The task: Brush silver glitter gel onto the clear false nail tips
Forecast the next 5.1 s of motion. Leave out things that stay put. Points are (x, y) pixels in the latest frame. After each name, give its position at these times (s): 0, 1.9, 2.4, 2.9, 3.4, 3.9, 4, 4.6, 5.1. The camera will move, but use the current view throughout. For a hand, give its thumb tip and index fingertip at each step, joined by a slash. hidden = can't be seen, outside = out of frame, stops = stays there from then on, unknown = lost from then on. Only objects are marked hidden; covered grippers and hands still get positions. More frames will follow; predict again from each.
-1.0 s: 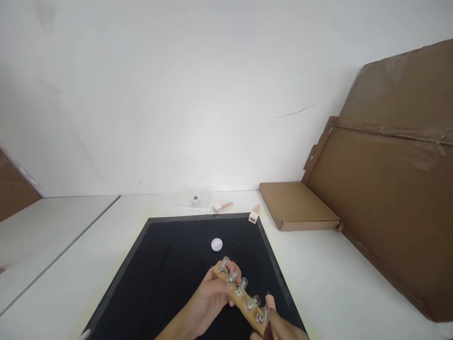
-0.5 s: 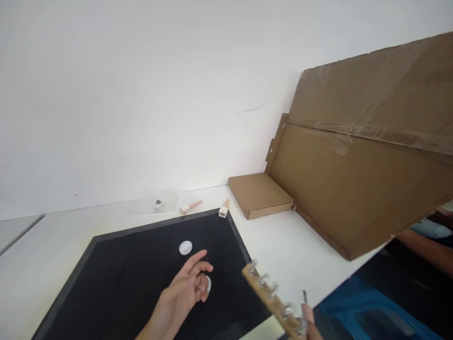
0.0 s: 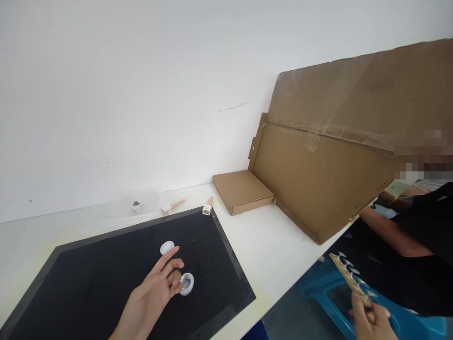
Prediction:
wooden nail tip holder strip: hidden hidden hidden outside (138, 269) (189, 308) (198, 301) (203, 287) (203, 287)
small white jar of glitter gel: (186, 283) (186, 283) (186, 283) (186, 283) (186, 287) (195, 244) (193, 242) (187, 258) (189, 267)
pink-handled nail brush: (369, 314) hidden hidden (199, 281) (186, 270) (199, 230) (198, 228) (197, 235) (198, 246)
clear false nail tip on small stand: hidden hidden hidden hidden (108, 274) (166, 297) (176, 295) (181, 284) (181, 284)
left hand: (168, 266)/(177, 247) outside unknown

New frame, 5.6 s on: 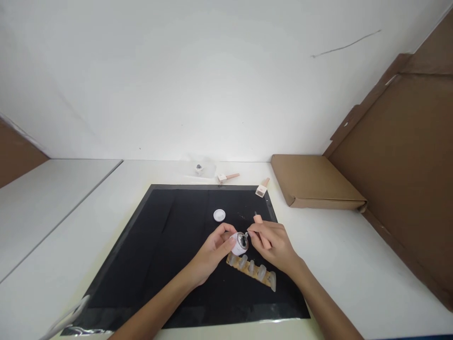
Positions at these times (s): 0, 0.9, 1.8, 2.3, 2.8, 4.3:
small white jar of glitter gel: (240, 244) (223, 228) (229, 237) (232, 241) (234, 244) (232, 240)
pink-handled nail brush: (261, 230) (270, 227) (257, 240) (255, 243) (256, 246) (264, 243)
left hand: (237, 237)/(236, 237) (219, 219)/(229, 227) (224, 224)/(233, 237) (227, 227)/(230, 241) (231, 230)/(230, 243) (226, 229)/(232, 239)
right hand: (252, 231)/(247, 237) (283, 229)/(259, 219) (251, 241)/(250, 241) (250, 241)/(248, 244) (249, 244)/(246, 247) (260, 242)/(258, 245)

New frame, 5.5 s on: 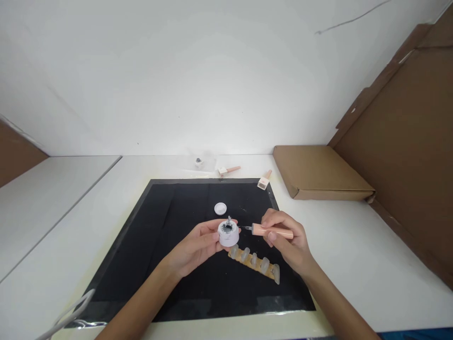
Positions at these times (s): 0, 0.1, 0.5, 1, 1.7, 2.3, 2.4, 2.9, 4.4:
pink-handled nail brush: (270, 231) (270, 231) (271, 232) (271, 230) (263, 247) (253, 257) (254, 256) (255, 246) (259, 243)
left hand: (222, 235)/(236, 222) (222, 236)/(236, 221) (220, 244)/(231, 219) (222, 233)/(224, 225) (220, 236)/(223, 217) (225, 232)/(232, 217) stops
right hand: (268, 231)/(264, 230) (268, 231)/(264, 230) (270, 233)/(265, 232) (269, 230)/(263, 230) (257, 249)/(253, 251) (248, 255)/(239, 253) (248, 253)/(240, 251) (249, 249)/(241, 247) (253, 244)/(247, 242)

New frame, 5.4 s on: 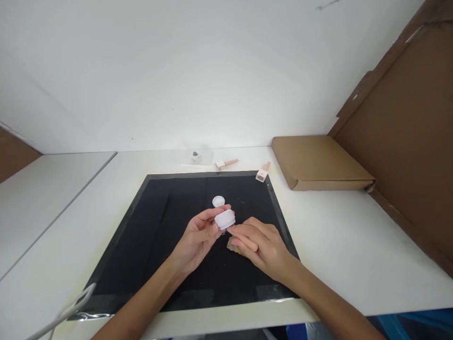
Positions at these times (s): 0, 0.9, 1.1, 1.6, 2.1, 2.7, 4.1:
small white jar of glitter gel: (225, 220) (222, 214) (223, 215) (213, 219) (207, 219) stops
pink-handled nail brush: (242, 238) (264, 220) (264, 219) (258, 219) (263, 214) (285, 202) (282, 202)
left hand: (221, 223)/(223, 210) (213, 215)/(217, 208) (215, 214)/(218, 212) (212, 208)/(212, 217) (196, 210)/(198, 214) (227, 268)/(231, 250) (234, 259)/(238, 256)
right hand: (235, 240)/(228, 233) (261, 213)/(255, 218) (265, 208)/(256, 216) (266, 201)/(258, 216) (271, 199)/(262, 211) (293, 189)/(282, 199) (291, 189)/(280, 198)

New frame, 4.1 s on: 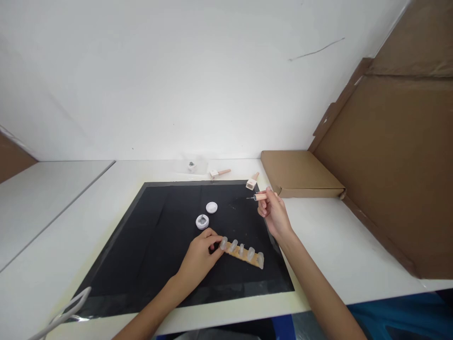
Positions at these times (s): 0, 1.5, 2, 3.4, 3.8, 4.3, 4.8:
pink-handled nail brush: (261, 196) (256, 196) (229, 214) (231, 218) (235, 216) (229, 217) (226, 216)
clear false nail tip on small stand: (224, 243) (216, 211) (214, 221) (220, 229) stops
left hand: (226, 245)/(229, 243) (214, 213)/(218, 218) (203, 215)/(211, 220) (208, 220)/(214, 225) (209, 221)/(215, 224) stops
right hand: (267, 187)/(260, 194) (261, 188)/(255, 194) (224, 215)/(220, 214) (226, 218)/(223, 219) (230, 213)/(228, 218) (224, 215)/(221, 219) (223, 215)/(220, 218)

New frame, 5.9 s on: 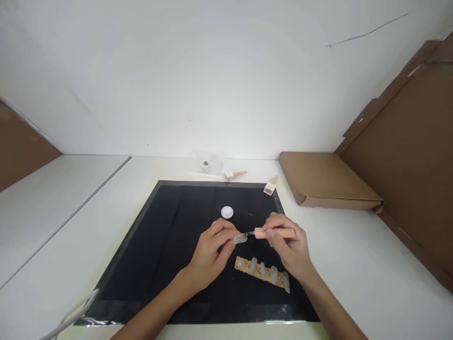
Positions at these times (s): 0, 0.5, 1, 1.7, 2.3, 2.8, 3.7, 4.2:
left hand: (234, 237)/(243, 241) (236, 233)/(242, 239) (240, 236)/(243, 246) (242, 238)/(244, 249) (244, 238)/(245, 252) (243, 239)/(246, 251) (243, 237)/(243, 251) (244, 239)/(242, 253)
right hand: (266, 228)/(265, 235) (261, 230)/(259, 236) (261, 234)/(260, 239) (260, 234)/(261, 243) stops

